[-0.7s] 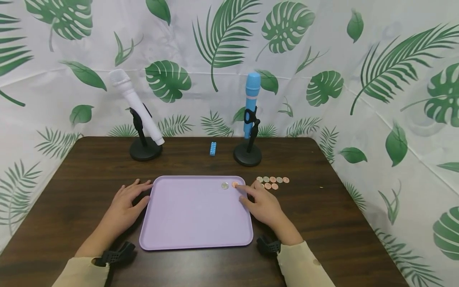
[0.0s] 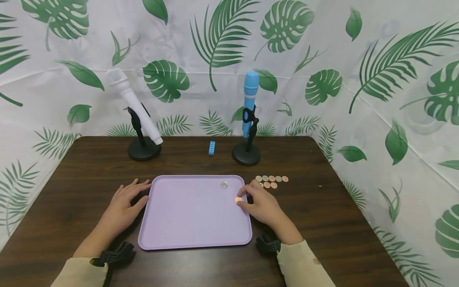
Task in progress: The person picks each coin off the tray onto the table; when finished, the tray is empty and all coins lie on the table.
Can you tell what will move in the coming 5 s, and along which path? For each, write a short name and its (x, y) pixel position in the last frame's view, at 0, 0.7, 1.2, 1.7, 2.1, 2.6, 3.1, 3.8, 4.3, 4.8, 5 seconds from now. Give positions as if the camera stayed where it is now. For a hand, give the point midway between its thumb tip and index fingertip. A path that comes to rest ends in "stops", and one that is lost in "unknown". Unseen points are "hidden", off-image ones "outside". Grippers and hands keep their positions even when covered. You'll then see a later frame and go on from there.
copper coin: (237, 199) (263, 188) (280, 180) (281, 185) stops
silver coin: (224, 185) (224, 185) (224, 185) (224, 185) (224, 185) (224, 185) (224, 185) (231, 203) (250, 190) (268, 178) (286, 178)
right hand: (240, 201) (256, 181) (283, 178) (286, 182) (285, 184) (286, 180) (238, 187) (231, 202) (235, 202) (271, 179) (290, 177)

